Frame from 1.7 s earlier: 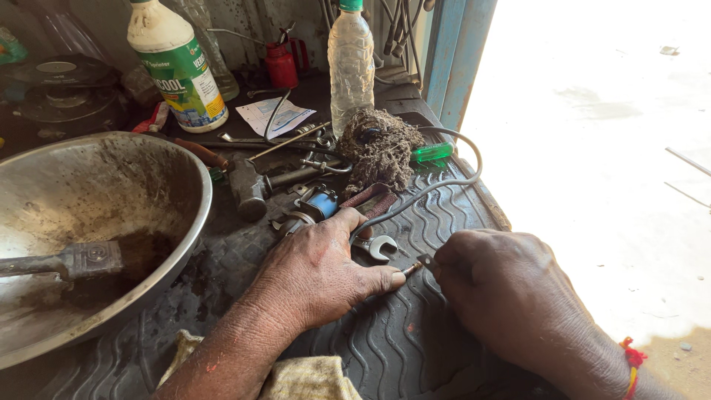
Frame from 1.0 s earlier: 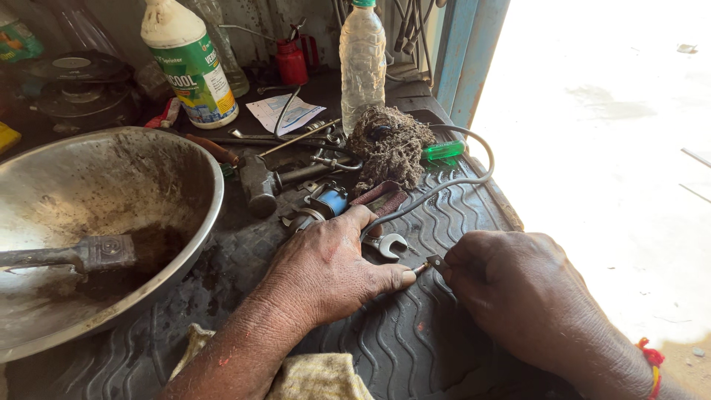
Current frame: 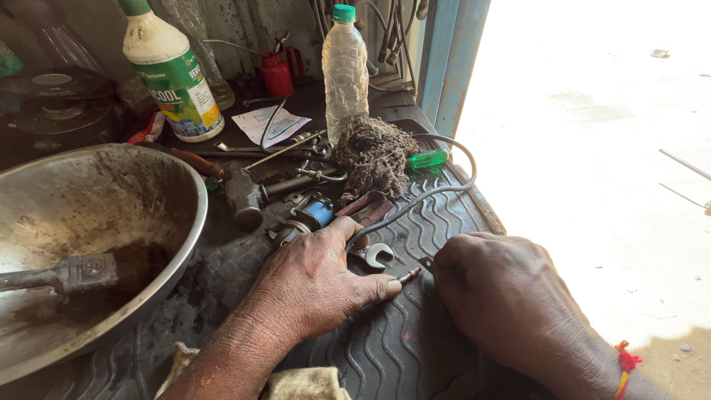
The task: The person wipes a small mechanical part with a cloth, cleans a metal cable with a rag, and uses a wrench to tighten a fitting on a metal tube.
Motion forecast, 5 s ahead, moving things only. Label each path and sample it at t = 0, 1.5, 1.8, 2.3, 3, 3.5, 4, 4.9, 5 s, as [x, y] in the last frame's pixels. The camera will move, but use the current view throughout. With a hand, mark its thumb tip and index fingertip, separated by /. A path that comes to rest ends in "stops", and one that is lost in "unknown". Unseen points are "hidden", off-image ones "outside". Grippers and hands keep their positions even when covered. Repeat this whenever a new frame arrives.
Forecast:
black hose with metal end fittings: [425, 194] [471, 216] [473, 216] [474, 217] [432, 197] [451, 202] [463, 202] [451, 199] [433, 197]
left hand: [399, 289]/[357, 241] [406, 291]/[388, 272] [408, 291]/[390, 271] [408, 292]/[390, 272] [396, 289]/[365, 270] [404, 288]/[382, 269] [407, 286]/[385, 269] [403, 286]/[381, 270] [400, 288]/[373, 269]

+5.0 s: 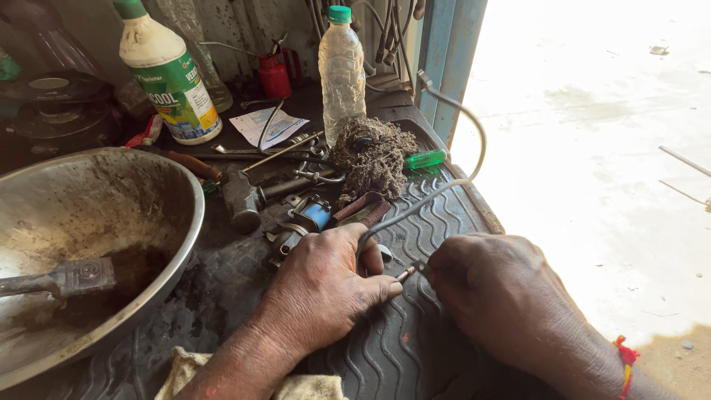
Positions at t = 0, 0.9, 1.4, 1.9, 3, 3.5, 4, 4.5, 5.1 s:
flat metal cutter blade: [420, 267] [417, 264] [423, 259] [422, 263] [417, 261] [419, 262] [418, 264] [420, 263] [435, 242]
left hand: [396, 289]/[370, 270] [392, 280]/[357, 221] [392, 280]/[357, 227] [389, 281]/[359, 216] [395, 277]/[356, 215] [395, 277]/[358, 225] [397, 279]/[357, 223] [397, 278]/[356, 232] [399, 290]/[386, 226]
right hand: [438, 273]/[437, 273] [435, 274]/[432, 274] [442, 266]/[439, 267] [439, 269]/[439, 271] [432, 270]/[432, 272] [433, 275]/[440, 279] [433, 274]/[436, 270] [436, 275]/[434, 274] [445, 247]/[450, 246]

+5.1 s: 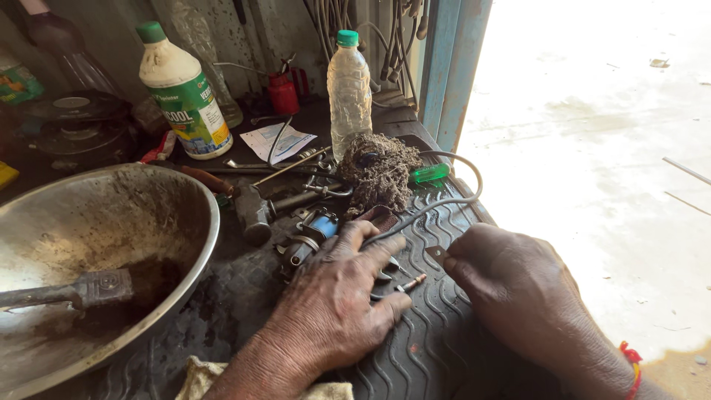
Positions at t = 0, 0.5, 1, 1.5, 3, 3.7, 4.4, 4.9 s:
black hose with metal end fittings: [433, 206] [436, 177] [453, 181] [404, 175] [372, 147] [375, 149] [378, 153] [381, 156]
flat metal cutter blade: [439, 256] [453, 234] [449, 249] [474, 221] [379, 202] [392, 191] [384, 205] [392, 194]
left hand: [405, 302]/[392, 241] [414, 250]/[402, 256] [416, 272]/[407, 266] [405, 259]/[399, 267] [373, 222]/[389, 223] [380, 221]/[390, 217] [382, 225]/[396, 222] [386, 231]/[394, 224]
right hand: [449, 261]/[454, 260] [464, 235]/[459, 236] [454, 232]/[446, 236] [466, 225]/[453, 224] [391, 208]/[389, 198] [403, 201]/[406, 192] [400, 212]/[396, 199] [405, 203]/[405, 194]

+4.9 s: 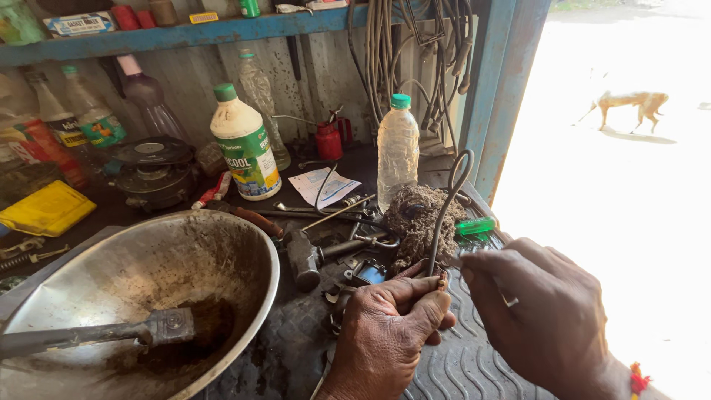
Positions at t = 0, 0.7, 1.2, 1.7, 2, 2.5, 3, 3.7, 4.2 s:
flat metal cutter blade: [454, 262] [453, 276] [451, 269] [430, 283] [429, 283] [450, 265] [440, 271] [447, 268] [440, 270]
left hand: [446, 296]/[450, 287] [444, 298]/[445, 293] [441, 300]/[442, 294] [437, 301]/[436, 296] [437, 303]/[433, 305] [431, 284]/[441, 285] [434, 286]/[446, 286] stops
right hand: [467, 272]/[468, 263] [467, 281]/[466, 268] [464, 282]/[464, 272] [453, 296]/[445, 283] [451, 300]/[443, 288] [464, 271]/[470, 257] [455, 278]/[458, 267] [460, 271]/[462, 267] [454, 279]/[459, 270]

